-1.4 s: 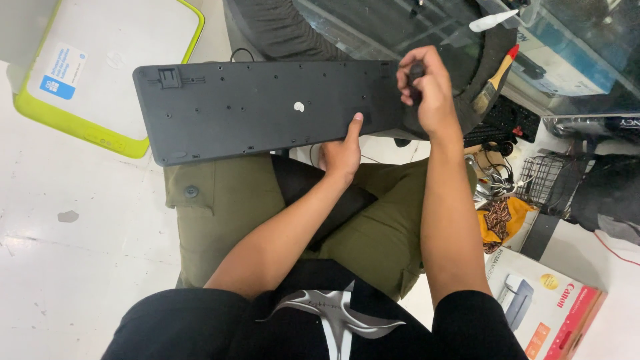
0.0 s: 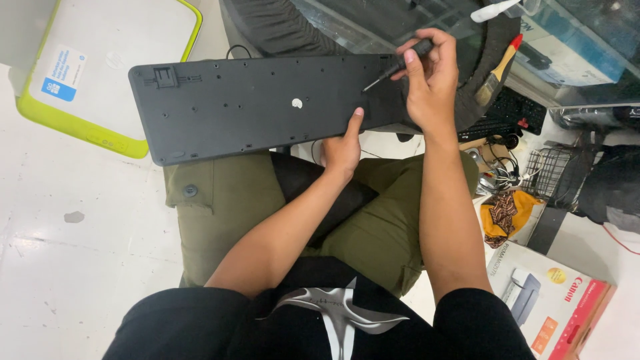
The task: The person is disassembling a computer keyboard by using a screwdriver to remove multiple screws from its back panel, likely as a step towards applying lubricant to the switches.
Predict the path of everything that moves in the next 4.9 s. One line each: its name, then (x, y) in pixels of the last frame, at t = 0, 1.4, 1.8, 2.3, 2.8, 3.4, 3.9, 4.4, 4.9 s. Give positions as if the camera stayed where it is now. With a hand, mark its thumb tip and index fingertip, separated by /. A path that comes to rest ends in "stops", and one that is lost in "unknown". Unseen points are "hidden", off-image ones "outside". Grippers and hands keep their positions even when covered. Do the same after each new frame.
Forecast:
black-handled screwdriver: (398, 66) (390, 72) (383, 77) (387, 75) stops
right hand: (410, 52)/(418, 35) (398, 60)/(399, 50) (382, 64)/(401, 65) (398, 61)/(405, 55) (398, 56)/(407, 58) (394, 65)/(391, 60) (398, 69)/(398, 61) (402, 66)/(400, 56) (395, 70)/(398, 58)

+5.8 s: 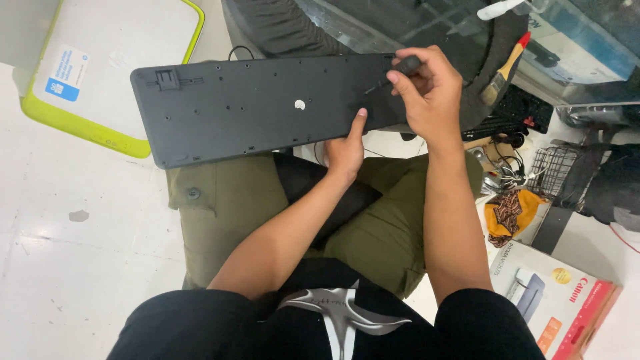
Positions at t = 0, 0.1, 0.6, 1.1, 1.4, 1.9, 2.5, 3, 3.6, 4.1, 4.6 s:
black-handled screwdriver: (392, 75) (392, 76) (432, 40) outside outside outside (435, 64) (424, 61) (420, 60) (420, 57) (452, 24)
right hand: (391, 70)/(397, 57) (388, 72)/(399, 62) (447, 13)/(443, 5) outside outside outside (415, 56)/(413, 56) (405, 53)/(405, 52) (402, 56)/(400, 54) (402, 56)/(402, 53) (471, 12)/outside

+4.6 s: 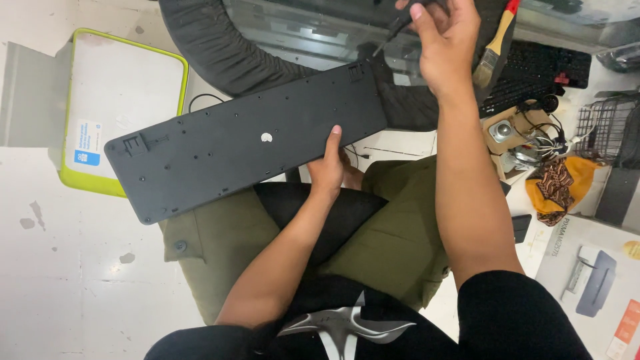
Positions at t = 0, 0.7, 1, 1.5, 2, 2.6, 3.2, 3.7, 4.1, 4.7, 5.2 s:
black-handled screwdriver: (399, 24) (385, 29) (383, 29) (384, 31) (383, 31) (379, 36) (374, 34) (380, 35) stops
right hand: (415, 7)/outside (402, 9)/outside (401, 9)/outside (397, 12)/outside (396, 11)/outside (371, 32)/(385, 0) (379, 30)/(374, 9) (377, 29)/(377, 29) unknown

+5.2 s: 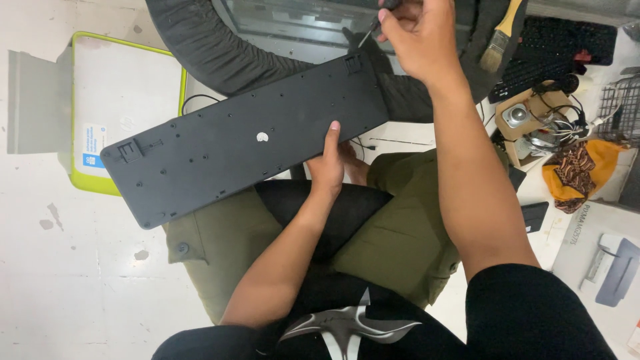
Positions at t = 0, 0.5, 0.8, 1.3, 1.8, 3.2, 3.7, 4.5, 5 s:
black-handled screwdriver: (380, 18) (376, 21) (376, 19) (366, 28) (373, 27) (376, 32) (376, 32) (373, 34) (378, 37)
right hand: (384, 13)/outside (379, 20)/outside (376, 20)/outside (380, 18)/(363, 10) (378, 19)/(376, 2) (364, 20)/(392, 14) (369, 22)/(392, 13) (374, 23)/(375, 13) (376, 19)/(380, 19)

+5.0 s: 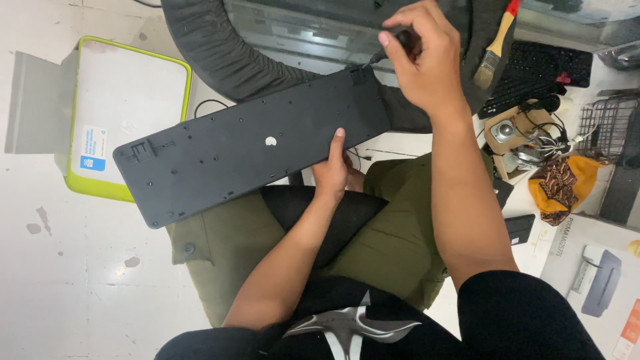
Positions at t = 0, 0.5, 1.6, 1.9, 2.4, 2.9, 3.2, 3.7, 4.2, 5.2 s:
black-handled screwdriver: (385, 49) (380, 45) outside outside outside (363, 41) (397, 78) (388, 82) (386, 84) (392, 75)
right hand: (384, 33)/(388, 33) (374, 36)/(393, 30) outside outside outside unknown

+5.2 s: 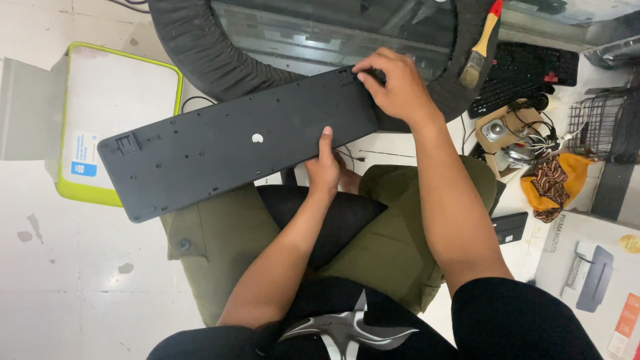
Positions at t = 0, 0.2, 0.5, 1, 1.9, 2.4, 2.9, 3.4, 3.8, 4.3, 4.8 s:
black-handled screwdriver: (379, 76) (390, 55) (399, 47) (379, 48) (369, 50) (363, 52) (370, 57) (365, 51) stops
right hand: (362, 73)/(356, 71) (391, 62)/(377, 40) (412, 27)/(413, 10) (389, 32)/(389, 16) (372, 39)/(373, 22) (358, 39)/(366, 30) (381, 58)/(364, 36) (360, 49)/(374, 37) (373, 39)/(370, 29) (367, 48)/(362, 34) (373, 48)/(365, 33)

